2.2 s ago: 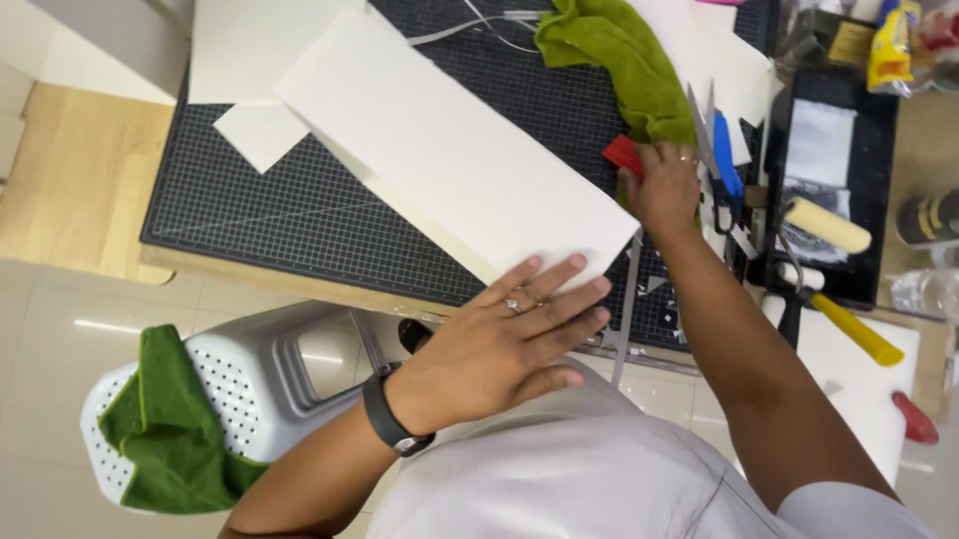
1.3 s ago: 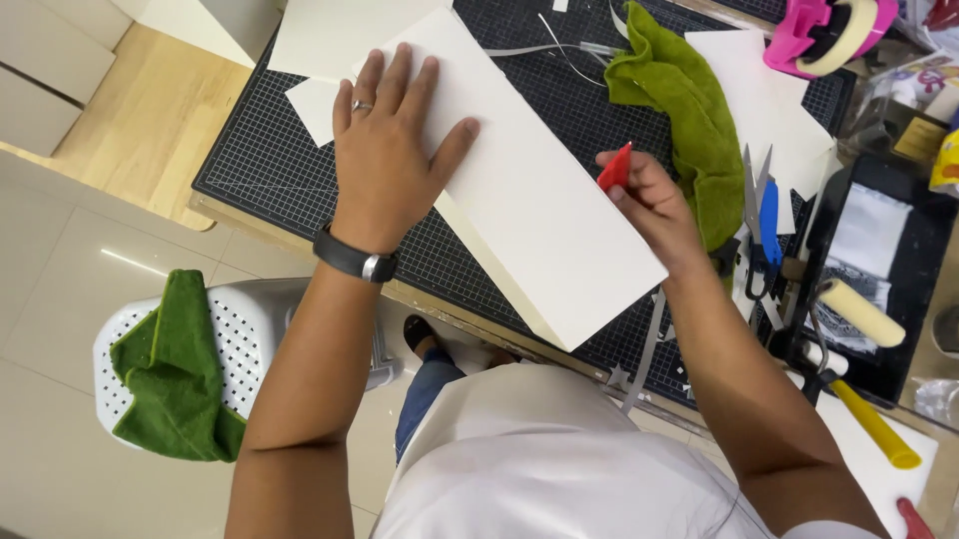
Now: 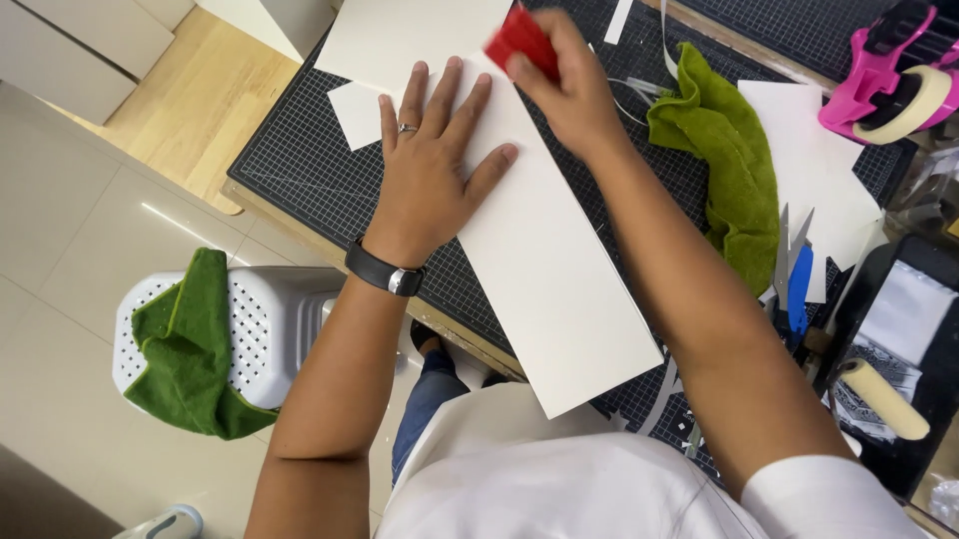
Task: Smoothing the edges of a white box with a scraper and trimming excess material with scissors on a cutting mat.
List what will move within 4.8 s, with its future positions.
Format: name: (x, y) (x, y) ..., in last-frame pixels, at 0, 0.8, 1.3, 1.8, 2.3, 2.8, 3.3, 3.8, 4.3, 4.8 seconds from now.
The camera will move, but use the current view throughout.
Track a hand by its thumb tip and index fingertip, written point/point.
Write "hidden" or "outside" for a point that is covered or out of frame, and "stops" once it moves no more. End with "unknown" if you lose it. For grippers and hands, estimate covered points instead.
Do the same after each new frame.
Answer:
white box: (527, 243) (528, 238) (524, 234) (524, 234) (523, 229) (523, 225) (521, 224) (517, 223) (519, 225) (528, 229)
red plastic scraper: (520, 45) (574, 140) (601, 189) (625, 229) (654, 297) (660, 318) (662, 308) (671, 323) (679, 330) (694, 307)
left hand: (512, 149)/(488, 76) (515, 150)/(487, 79) (514, 150)/(485, 79) (512, 147)/(485, 79) (512, 146)/(488, 78) (516, 148)/(490, 79) (516, 147)/(490, 79) (519, 150)/(495, 84) (523, 150)/(498, 85) (532, 156)/(513, 92)
right hand: (508, 59)/(510, 40) (564, 154)/(567, 136) (589, 205)/(594, 187) (609, 246)/(611, 232) (642, 308)/(641, 304) (650, 332)/(642, 321) (650, 322)/(649, 311) (657, 334)/(664, 325) (665, 343)/(669, 334) (684, 317)/(699, 288)

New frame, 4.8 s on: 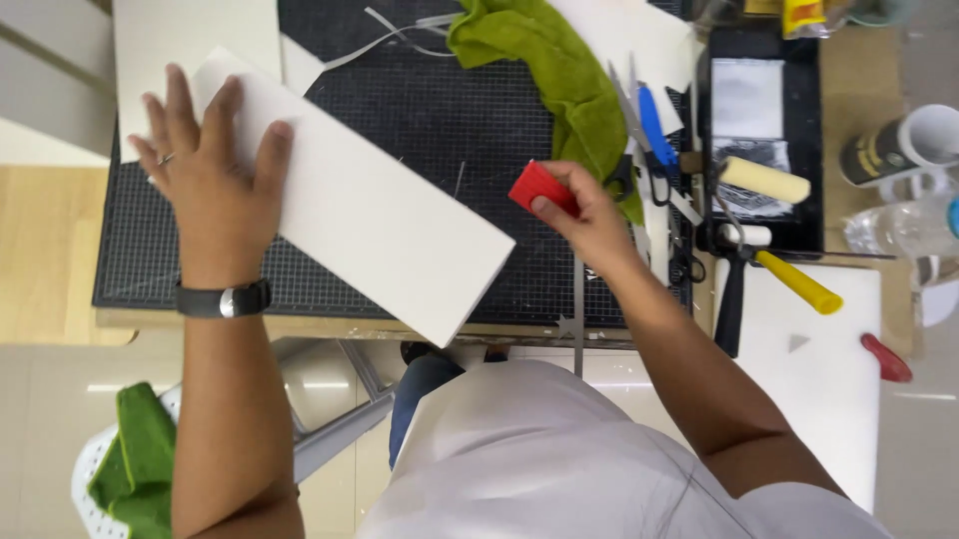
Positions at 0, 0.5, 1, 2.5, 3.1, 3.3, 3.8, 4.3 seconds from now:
white box: (339, 198) (331, 193) (321, 185) (308, 196) (317, 208) (319, 205) (329, 206) (319, 206)
red plastic scraper: (541, 189) (558, 200) (552, 218) (552, 218) (552, 218) (552, 218) (535, 214) (494, 171)
brown rubber eraser block: (691, 162) (691, 162) hidden hidden (620, 106) (612, 108) (587, 114) (587, 114)
blue utility knife: (655, 126) (655, 126) (655, 126) (655, 126) (607, 58) (601, 65) stops
left hand: (284, 128)/(238, 80) (388, 214)/(374, 144) (321, 212)/(313, 147) (261, 211)/(220, 167) (268, 180)/(226, 129) (296, 189)/(210, 135) (293, 137)/(209, 77) (310, 137)/(210, 65)
right hand: (534, 202)/(538, 171) (556, 221)/(569, 180) (693, 71)/(715, 40) (679, 188)/(688, 166) (616, 112)/(627, 99) (562, 133)/(572, 95) (543, 225)/(552, 214) (499, 165)/(501, 173)

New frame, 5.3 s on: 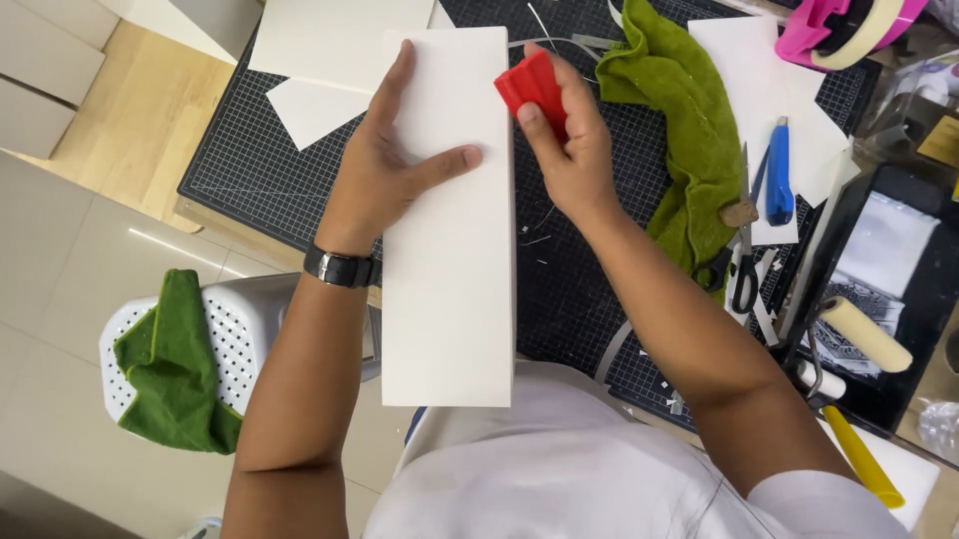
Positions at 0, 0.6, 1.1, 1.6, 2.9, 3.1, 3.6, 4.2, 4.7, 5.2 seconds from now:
white box: (447, 217) (447, 218) (447, 216) (452, 218) (454, 226) (438, 226) (444, 218) (436, 225) (422, 228) (416, 229)
red plastic scraper: (532, 93) (525, 139) (528, 214) (530, 245) (575, 291) stops
brown rubber eraser block: (739, 214) (739, 214) (739, 214) (739, 214) (752, 207) (760, 202) (474, 178) (474, 258) (466, 232) (482, 191)
left hand: (474, 156)/(407, 45) (471, 160)/(405, 53) (475, 155)/(407, 54) (475, 160)/(406, 61) (493, 358)/(522, 297) (480, 354)/(504, 288) (413, 247)/(415, 194) (446, 378)/(429, 295) (432, 383)/(407, 283) (416, 379)/(386, 280)
right hand: (524, 106)/(533, 51) (520, 149)/(524, 91) (521, 226)/(519, 173) (526, 256)/(528, 205) (734, 206)/(766, 209) (746, 205)/(764, 205) (445, 206)/(436, 169) (430, 275)/(437, 270) (411, 246)/(431, 246) (435, 206)/(441, 205)

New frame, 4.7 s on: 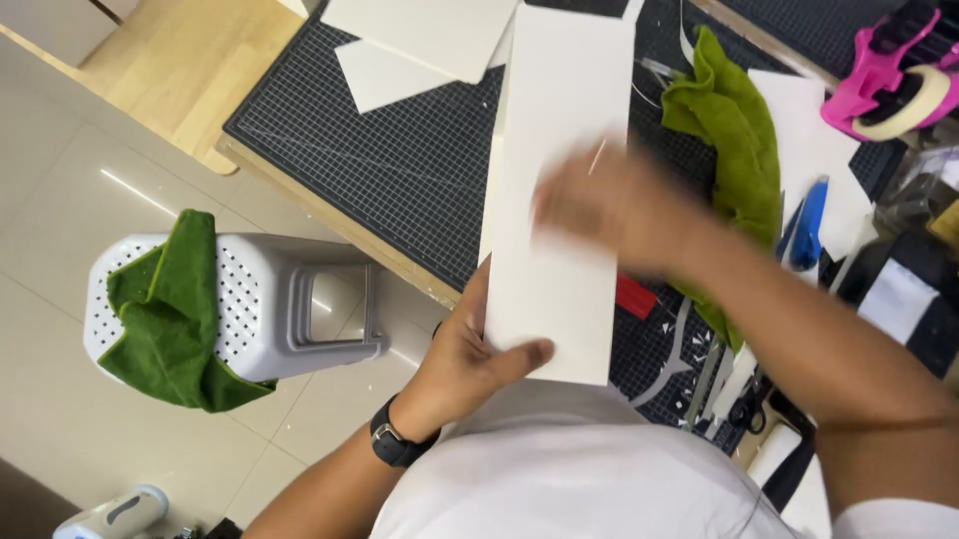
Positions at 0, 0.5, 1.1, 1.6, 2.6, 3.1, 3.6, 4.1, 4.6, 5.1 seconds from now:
brown rubber eraser block: (566, 213) (577, 180) (557, 298) (635, 110) (609, 148) (660, 55) (681, 38) (662, 47) (664, 41) (648, 69)
left hand: (545, 347)/(523, 248) (531, 341)/(503, 241) (537, 344)/(511, 237) (532, 339)/(506, 234) (492, 293)/(502, 240) (487, 280)/(502, 232) (484, 285)/(499, 235) (604, 337)/(630, 260) (607, 291)/(627, 210) (516, 394)/(451, 251)
right hand: (536, 212)/(538, 219) (546, 182)/(547, 182) (531, 308)/(527, 308) (596, 122)/(616, 108) (587, 175)/(593, 164) (603, 96)/(612, 81) (629, 46)/(648, 41) (617, 49)/(629, 49) (612, 45)/(628, 46) (593, 85)/(607, 73)

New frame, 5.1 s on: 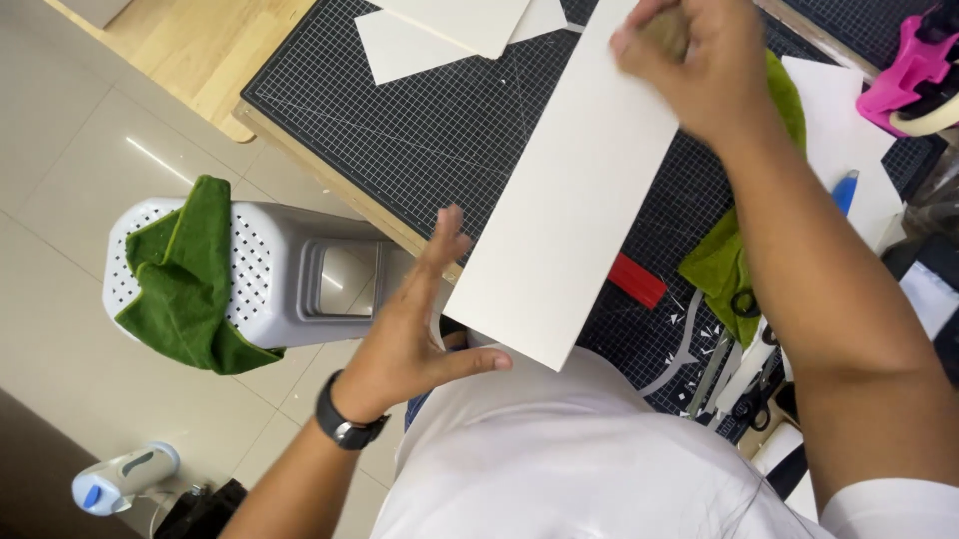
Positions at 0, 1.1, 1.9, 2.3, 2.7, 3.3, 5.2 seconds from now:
brown rubber eraser block: (664, 34) (628, 93) (573, 151) (518, 247) (508, 252) (494, 268) (562, 134)
left hand: (508, 365)/(451, 217) (518, 371)/(518, 309) (505, 368)/(504, 322) (509, 371)/(505, 325) (505, 367)/(502, 308) (504, 366)/(504, 299) (501, 364)/(504, 300)
right hand: (608, 55)/(623, 42) (593, 125)/(593, 116) (524, 194)/(527, 194) (500, 229)/(497, 230) (482, 245)/(488, 254) (468, 258)/(480, 261) (527, 167)/(522, 159)

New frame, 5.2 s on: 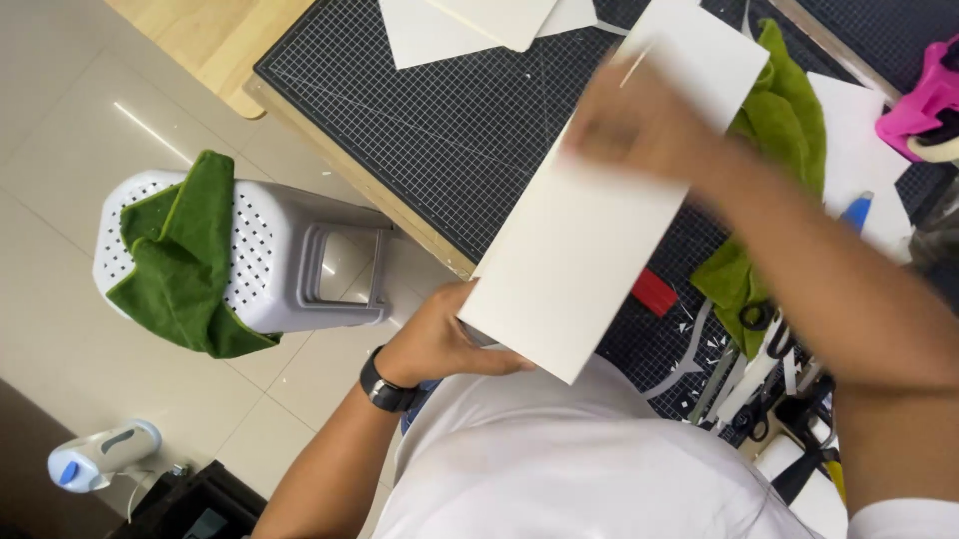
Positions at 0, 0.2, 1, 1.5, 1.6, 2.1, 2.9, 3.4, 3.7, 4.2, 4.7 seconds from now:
white box: (614, 186) (612, 187) (608, 177) (599, 173) (603, 171) (598, 175) (599, 182) (591, 195) (592, 184) (596, 187) (587, 197)
brown rubber eraser block: (607, 135) (628, 113) (727, 9) (562, 298) (612, 230) (700, 118) (603, 281) (541, 335) (780, 8) (733, 41) (745, 23)
left hand: (530, 368)/(537, 302) (533, 371)/(539, 310) (528, 358)/(528, 308) (521, 361)/(508, 318) (520, 361)/(510, 314) (519, 360)/(512, 308) (516, 363)/(500, 321) (489, 368)/(500, 315) (501, 361)/(502, 307) (572, 323)/(608, 237) (679, 173)/(698, 78)

